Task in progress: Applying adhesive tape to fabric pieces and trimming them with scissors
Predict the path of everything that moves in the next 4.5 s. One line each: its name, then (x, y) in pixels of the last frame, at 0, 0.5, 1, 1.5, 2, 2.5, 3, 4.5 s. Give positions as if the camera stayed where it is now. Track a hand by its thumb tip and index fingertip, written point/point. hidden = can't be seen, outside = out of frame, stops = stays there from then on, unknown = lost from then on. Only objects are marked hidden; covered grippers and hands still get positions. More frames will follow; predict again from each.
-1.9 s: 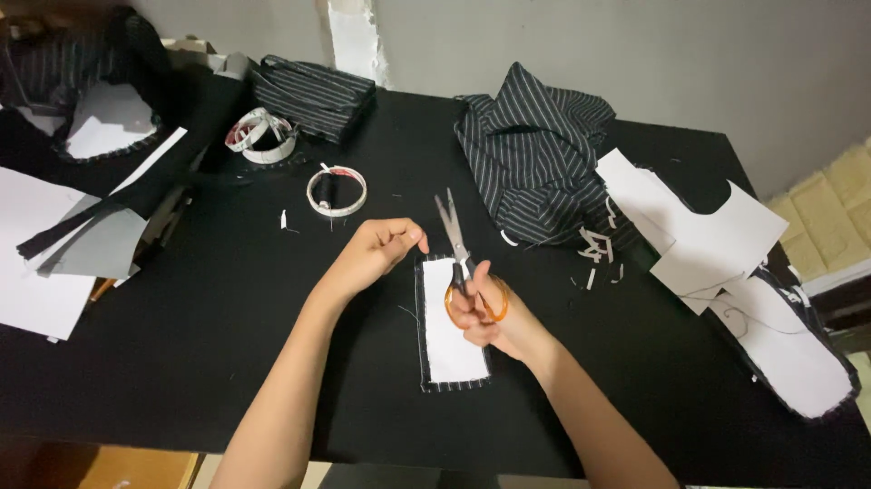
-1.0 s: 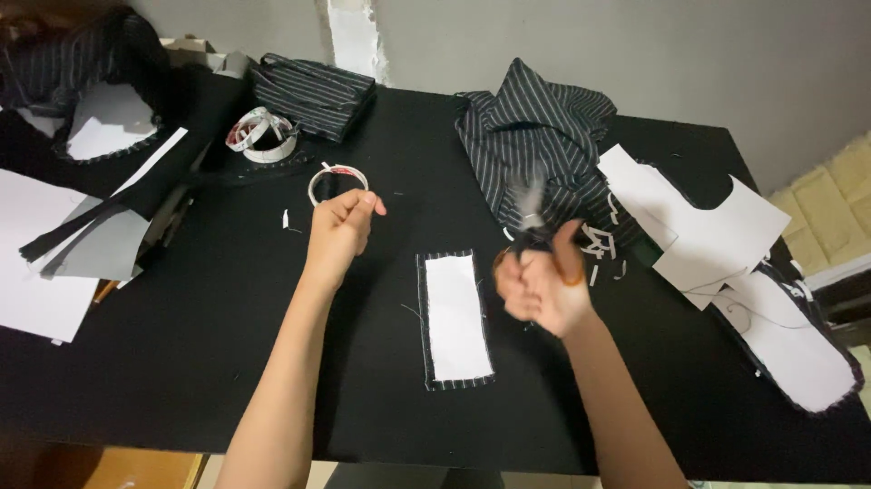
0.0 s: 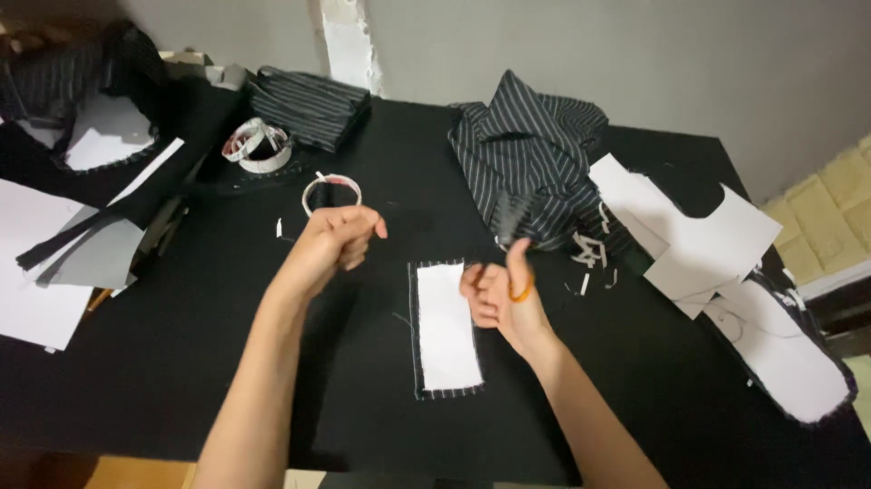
orange-handled scissors: (505, 255) (506, 260) (485, 282) (515, 258) (548, 247) stops
left hand: (375, 217)/(383, 231) (380, 170)/(382, 196) (448, 175)/(440, 200) (459, 174)/(448, 199) (442, 224)/(440, 243) (445, 264)/(435, 286) (455, 270)/(455, 290) (448, 269)/(448, 281)
right hand: (528, 234)/(472, 277) (563, 246)/(513, 312) (525, 257)/(471, 320) (519, 250)/(493, 296) (540, 257)/(555, 253) (466, 271)/(449, 280) (466, 280)/(456, 282) (453, 276)/(468, 287)

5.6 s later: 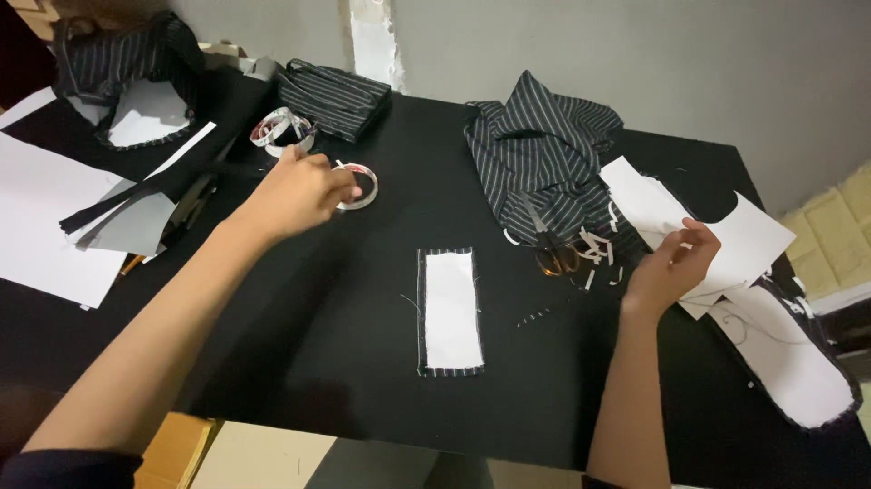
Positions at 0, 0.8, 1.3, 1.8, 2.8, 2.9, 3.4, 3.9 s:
rectangular pinstriped fabric piece with white backing: (449, 312) (454, 317) (453, 318) (448, 312) (462, 221) (463, 221) (466, 216) (471, 225)
left hand: (354, 192)/(344, 197) (460, 270)/(478, 202) (463, 270)/(493, 211) (458, 293)/(438, 245) (415, 194)/(418, 192) (416, 194)/(417, 191) (407, 190)/(413, 193) (402, 203)/(405, 207)
right hand: (686, 236)/(684, 226) (479, 259)/(471, 249) (476, 269)/(478, 264) (549, 225)/(540, 222) (526, 230)/(522, 235) (529, 231)/(523, 233) (533, 233)/(527, 234) (543, 230)/(538, 230)

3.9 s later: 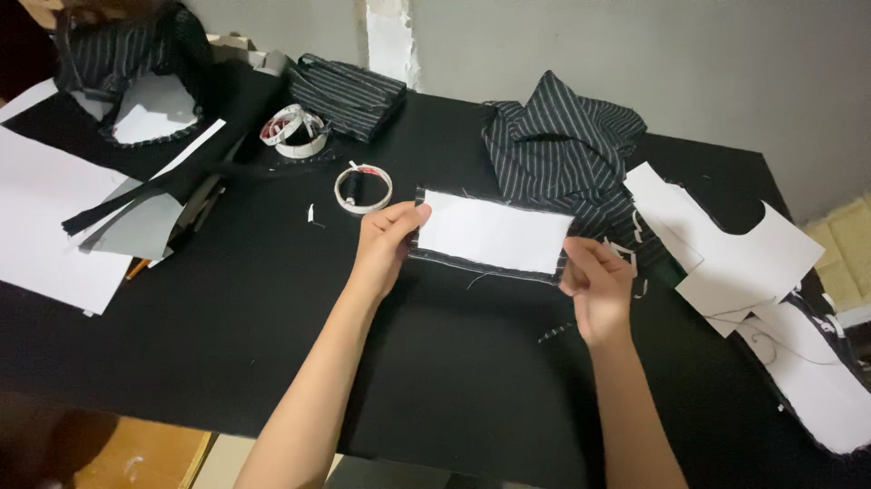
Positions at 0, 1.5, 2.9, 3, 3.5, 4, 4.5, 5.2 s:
rectangular pinstriped fabric piece with white backing: (491, 236) (502, 241) (519, 242) (524, 242) (511, 252) (529, 277) (527, 275) (524, 271)
sewing needle with black thread: hidden hidden (538, 263) (528, 262) (517, 270) (507, 257) stops
left hand: (422, 214)/(425, 217) (420, 217)/(412, 239) (461, 235)/(461, 223) (471, 237)/(467, 225) (483, 242)/(478, 230) (498, 259)/(493, 247) (496, 261)/(505, 259) (500, 273)/(510, 270)
right hand: (570, 245)/(565, 245) (591, 239)/(585, 245) (551, 251)/(546, 254) (528, 256)/(524, 264) (522, 272)/(522, 262) (511, 265)/(509, 254) (513, 271)/(506, 261) (519, 265)/(511, 264)

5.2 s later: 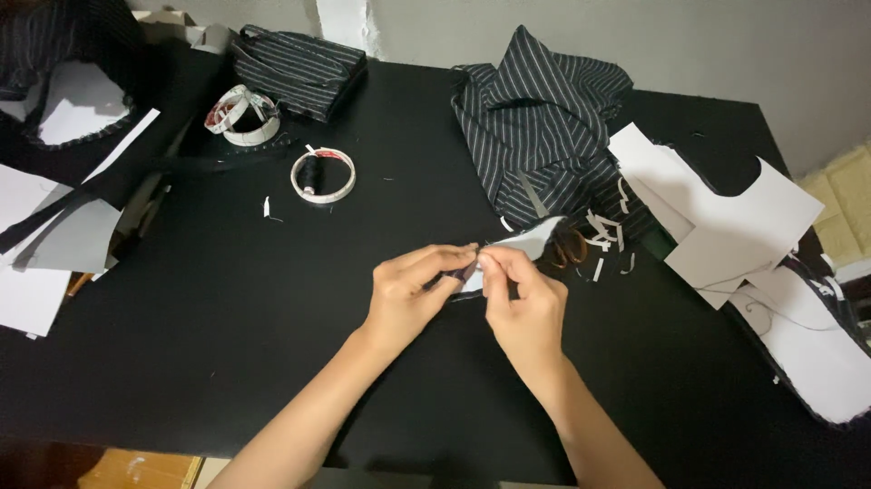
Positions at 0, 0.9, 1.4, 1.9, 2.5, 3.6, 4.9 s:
rectangular pinstriped fabric piece with white backing: (497, 258) (471, 327) (426, 272) (466, 297) (479, 319) (458, 357) (473, 290)
sewing needle with black thread: (479, 251) (463, 257) hidden hidden (461, 253) (456, 279) (456, 255)
left hand: (465, 266)/(474, 263) (456, 261)/(457, 248) (380, 215)/(389, 213) (434, 244)/(438, 236) (449, 257)/(457, 257) (455, 282)/(455, 283) (462, 245)/(460, 239)
right hand: (486, 255)/(478, 255) (467, 263)/(461, 255) (751, 266)/(791, 259) (549, 217)/(554, 211) (470, 250)/(468, 253) (458, 275)/(463, 280) (459, 264)/(458, 255)

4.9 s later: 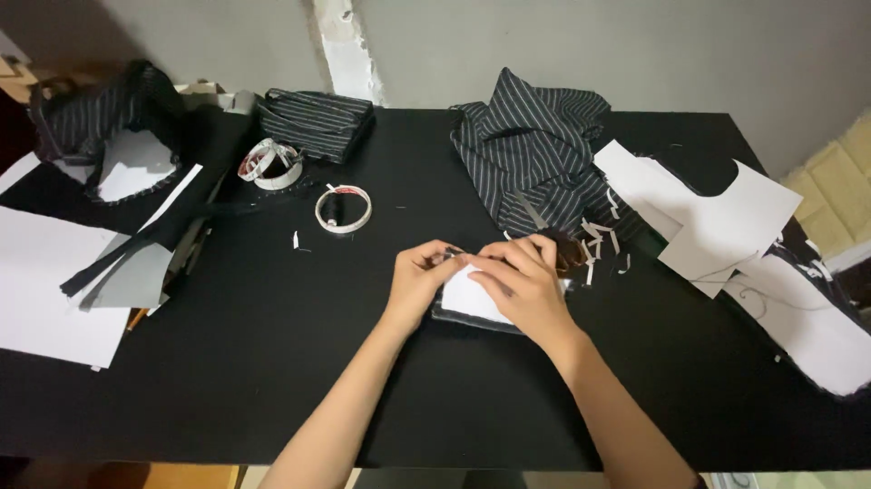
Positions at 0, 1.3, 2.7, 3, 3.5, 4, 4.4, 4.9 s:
rectangular pinstriped fabric piece with white backing: (483, 295) (478, 256) (502, 254) (500, 256) (446, 238) (482, 317) (490, 318) (446, 272)
sewing needle with black thread: (465, 264) (470, 259) (472, 250) (477, 252) (400, 211) (465, 260) (504, 243) (494, 250)
left hand: (470, 258)/(468, 253) (459, 245)/(455, 239) (465, 255)/(468, 248) (471, 265)/(475, 253) (385, 215)/(387, 212) (457, 258)/(459, 252) (461, 263)/(463, 255) (402, 232)/(409, 231)
right hand: (469, 271)/(468, 264) (504, 252)/(491, 232) (476, 262)/(478, 266) (484, 258)/(485, 275) (578, 224)/(546, 206) (475, 272)/(469, 259) (522, 238)/(510, 234) (754, 262)/(748, 265)

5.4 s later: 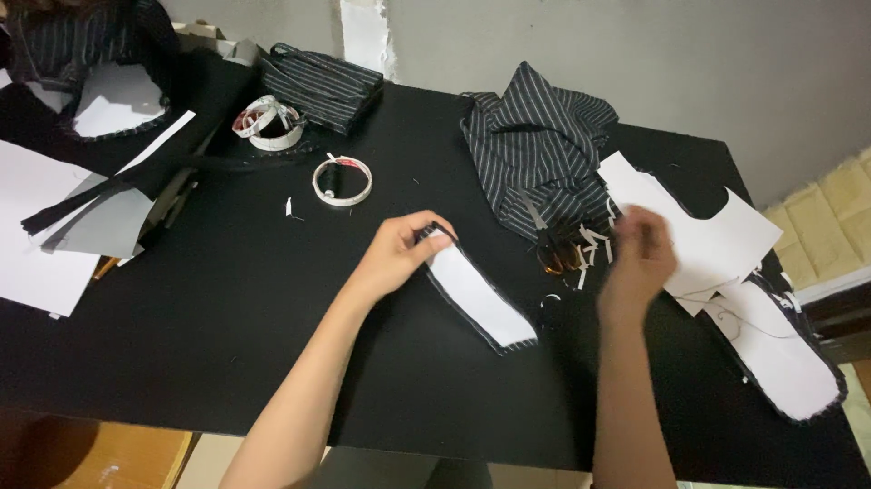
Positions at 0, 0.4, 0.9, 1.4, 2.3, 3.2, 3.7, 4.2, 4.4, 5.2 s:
rectangular pinstriped fabric piece with white backing: (478, 293) (494, 308) (493, 310) (462, 345) (489, 339) (489, 285) (470, 245) (381, 198) (423, 212) (492, 269)
sewing needle with black thread: (488, 250) (478, 256) (478, 260) (480, 275) (489, 277) (474, 243) (528, 215) (663, 257) (599, 248) (484, 244)
left hand: (451, 240)/(457, 234) (470, 252)/(475, 252) (473, 256)/(478, 258) (475, 275)/(477, 276) (482, 284)/(481, 282) (477, 253)/(475, 249) (433, 217)/(430, 215) (342, 187)/(336, 187) (385, 192)/(379, 192) (477, 245)/(475, 235)
right hand: (629, 218)/(627, 222) (491, 257)/(486, 255) (494, 256)/(487, 260) (488, 265)/(489, 272) (496, 265)/(496, 237) (482, 253)/(480, 243) (557, 222)/(551, 230) (698, 238)/(689, 232) (648, 223)/(646, 211) (492, 253)/(487, 241)

